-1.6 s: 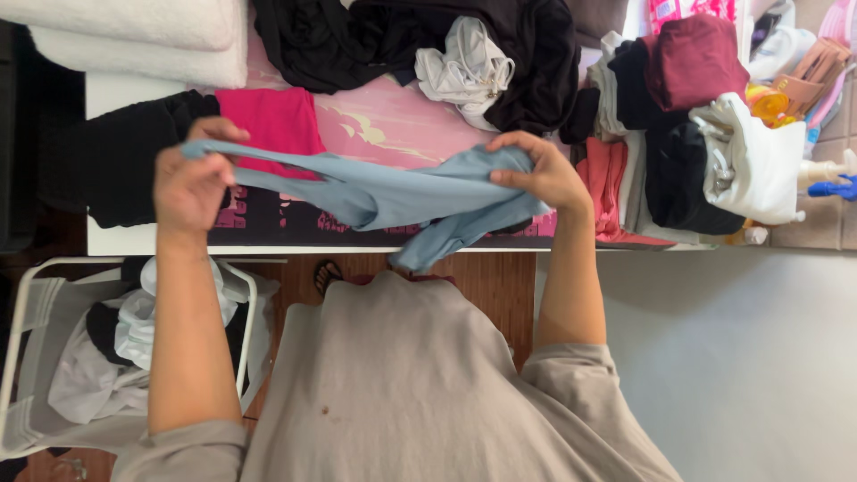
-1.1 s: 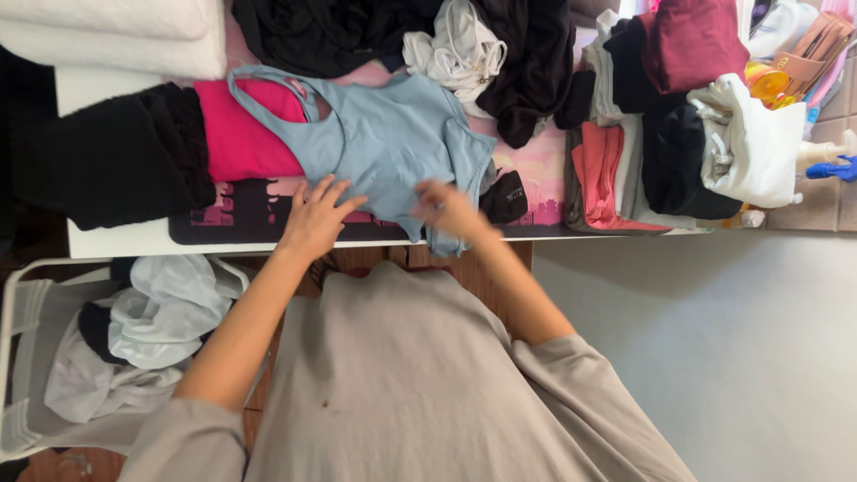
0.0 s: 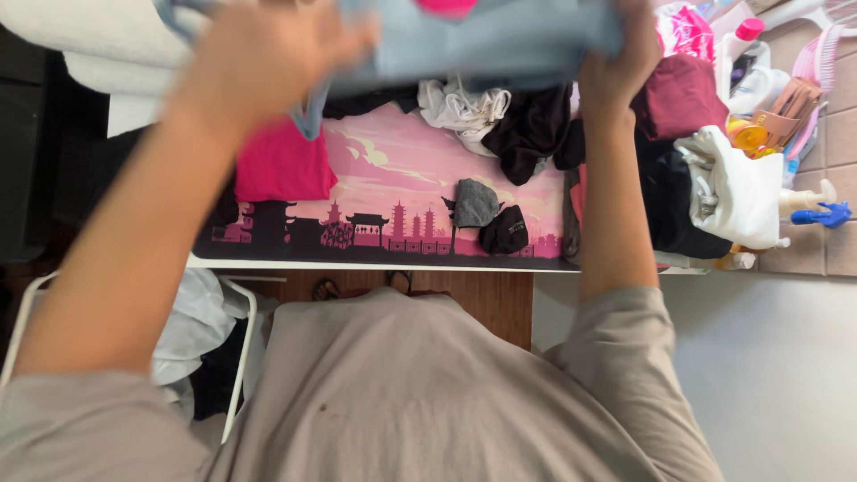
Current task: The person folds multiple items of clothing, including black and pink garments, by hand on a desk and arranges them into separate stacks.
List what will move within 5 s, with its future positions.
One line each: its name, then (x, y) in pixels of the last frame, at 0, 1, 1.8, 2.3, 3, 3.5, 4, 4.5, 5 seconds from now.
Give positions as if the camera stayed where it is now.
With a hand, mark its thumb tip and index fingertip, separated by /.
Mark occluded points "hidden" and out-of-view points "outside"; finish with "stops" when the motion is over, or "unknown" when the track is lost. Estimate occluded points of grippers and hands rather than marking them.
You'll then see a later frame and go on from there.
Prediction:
light blue tank top: (469, 40) (399, 198) (443, 195) (460, 66) (395, 185) (420, 204) (422, 213) (391, 198) (416, 213)
right hand: (597, 32)/(597, 25) (448, 163)/(458, 146) (495, 177)/(503, 158) (531, 17)/(553, 3) (448, 267)/(432, 254) (499, 232)/(492, 226) (397, 260)/(421, 208) (391, 248)/(401, 190) (445, 211)/(444, 186)

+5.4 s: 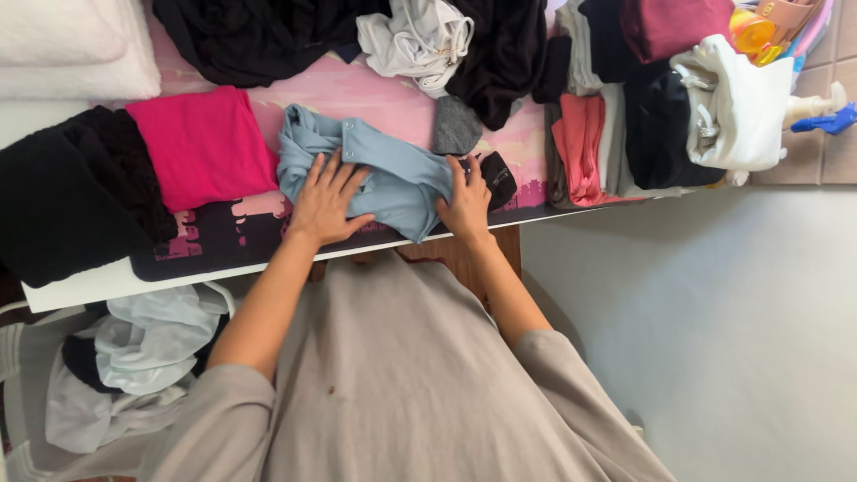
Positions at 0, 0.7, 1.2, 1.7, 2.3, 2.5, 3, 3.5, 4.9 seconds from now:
light blue tank top: (379, 174) (357, 181) (342, 164) (331, 159) (313, 174) (319, 166) (360, 197) (551, 99) (683, 10)
left hand: (376, 220)/(369, 168) (420, 250)/(410, 184) (320, 198)/(324, 180) (346, 199)/(291, 184) (340, 206)/(290, 207) (343, 211)/(296, 223) (322, 207)/(319, 200) (559, 162)/(506, 66) (497, 86)/(474, 75)
right hand: (440, 200)/(448, 156) (451, 190)/(438, 170) (319, 136)/(297, 115) (355, 147)/(337, 136) (303, 163)/(280, 133) (320, 152)/(337, 120) (376, 178)/(381, 183) (641, 72)/(625, 63) (657, 27)/outside

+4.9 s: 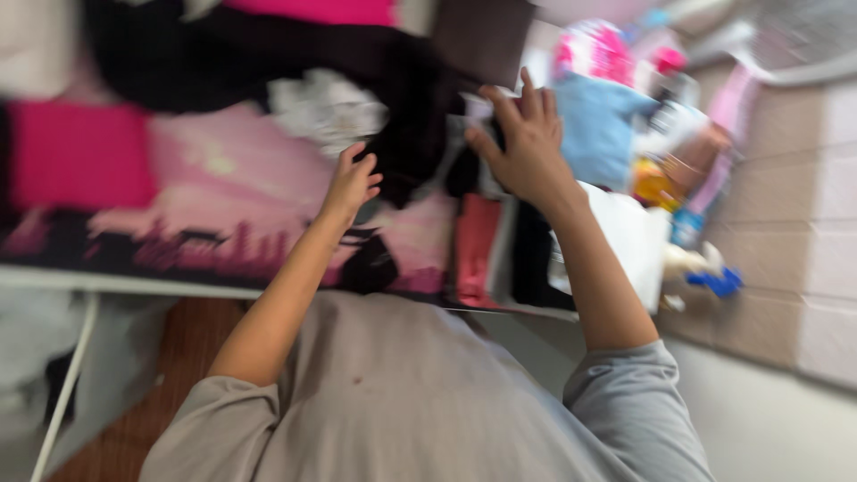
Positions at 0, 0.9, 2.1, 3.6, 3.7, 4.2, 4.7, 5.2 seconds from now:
small folded pink garment: (80, 154) (119, 158) (606, 130) stops
bright pink sleeveless top: (311, 9) (311, 9) (311, 9) (258, 50) (229, 132) (227, 187) (248, 175) (269, 204)
left hand: (371, 159)/(362, 144) (83, 224)/(114, 217) (566, 138)/(568, 97) (85, 155)/(143, 151) (84, 157)/(153, 156) (142, 211)/(185, 201) (133, 228)/(122, 189) (134, 211)/(102, 185)
right hand: (468, 139)/(485, 93) (140, 154)/(159, 145) (654, 132)/(697, 112) (317, 48)/(282, 25) (289, 123)/(269, 109) (152, 236)/(172, 172) (284, 180)/(280, 147) (368, 214)/(385, 216)

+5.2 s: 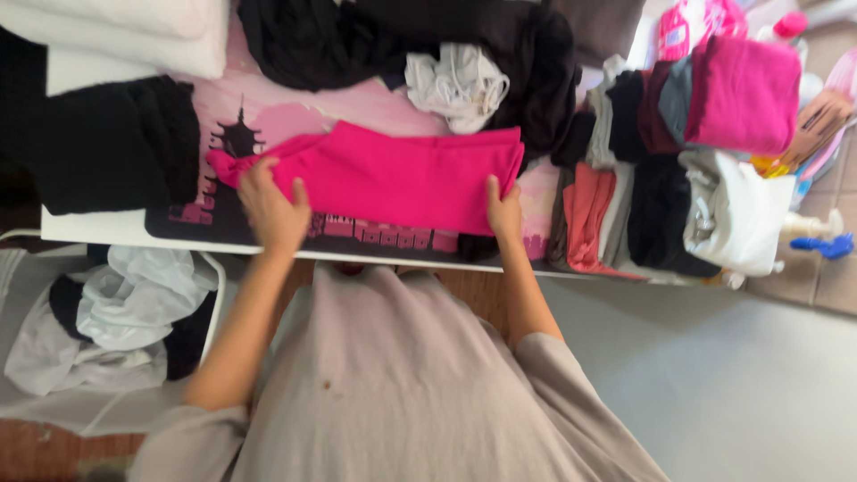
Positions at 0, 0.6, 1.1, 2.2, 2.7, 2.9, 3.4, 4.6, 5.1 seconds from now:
bright pink sleeveless top: (395, 178) (394, 189) (438, 186) (465, 198) (465, 213) (473, 215) (707, 141) (754, 100) (744, 88)
left hand: (303, 189)/(280, 163) (274, 163)/(227, 159) (422, 231)/(420, 183) (416, 202)/(409, 164) (430, 223)/(420, 197) (455, 215)/(445, 188) (687, 133)/(671, 62) (703, 77)/(686, 60) (516, 121)/(515, 120)
right hand: (499, 185)/(505, 187) (505, 192)/(522, 186) (434, 227)/(453, 192) (477, 228)/(461, 216) (474, 238)/(499, 247) (496, 230)/(511, 242) (756, 149)/(762, 130) (736, 80)/(756, 44) (617, 118)/(633, 82)

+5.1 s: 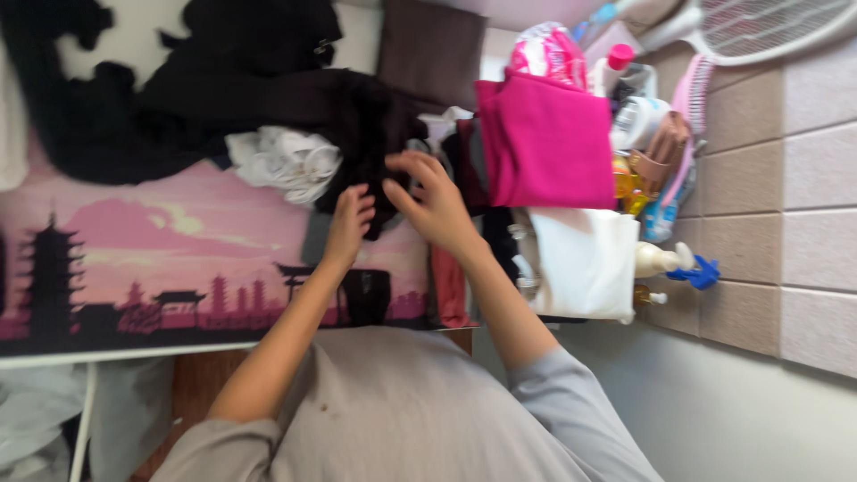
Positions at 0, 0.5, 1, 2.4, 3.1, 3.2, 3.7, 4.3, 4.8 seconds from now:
long brownish-black garment: (351, 123) (312, 85) (106, 354) outside (96, 296) (102, 298) (72, 325) (130, 321) outside
left hand: (350, 195)/(364, 190) (155, 262)/(187, 252) outside/(75, 161) outside outside outside outside outside outside
right hand: (390, 198)/(399, 161) (365, 72)/(356, 67) (209, 336)/(190, 310) (342, 215)/(315, 198) (241, 212)/(240, 200) (222, 208)/(212, 187) (310, 223)/(300, 212) (386, 270)/(413, 272) (395, 201)/(408, 213)

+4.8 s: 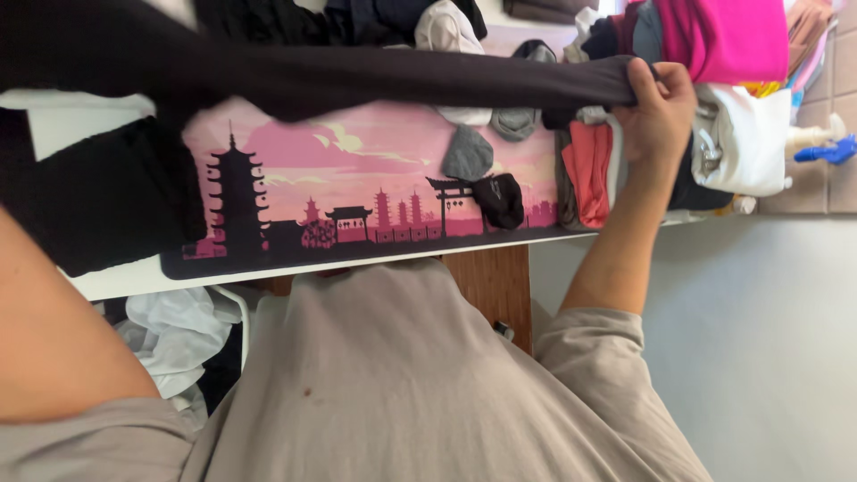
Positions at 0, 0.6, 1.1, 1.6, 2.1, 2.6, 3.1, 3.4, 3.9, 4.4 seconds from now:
long brownish-black garment: (301, 78) (360, 194) (356, 188) (387, 193) (395, 201) (394, 195) (378, 199) (414, 175) (393, 167) (359, 190)
left hand: (105, 139)/(49, 45) (302, 265)/(294, 231) (328, 259)/(312, 217) (287, 224)/(271, 207) (356, 252)/(356, 236) (370, 247)/(359, 243) (481, 234)/(467, 189) (440, 220)/(419, 195) (295, 223)/(279, 208) (284, 262)/(271, 225)
right hand: (631, 71)/(640, 82) (396, 178)/(396, 187) (423, 105)/(412, 95) (571, 144)/(549, 133) (558, 172)/(554, 165) (528, 180)/(539, 170) (517, 173)/(513, 154) (558, 134)/(558, 72) (423, 230)/(406, 179) (359, 249)/(342, 217)

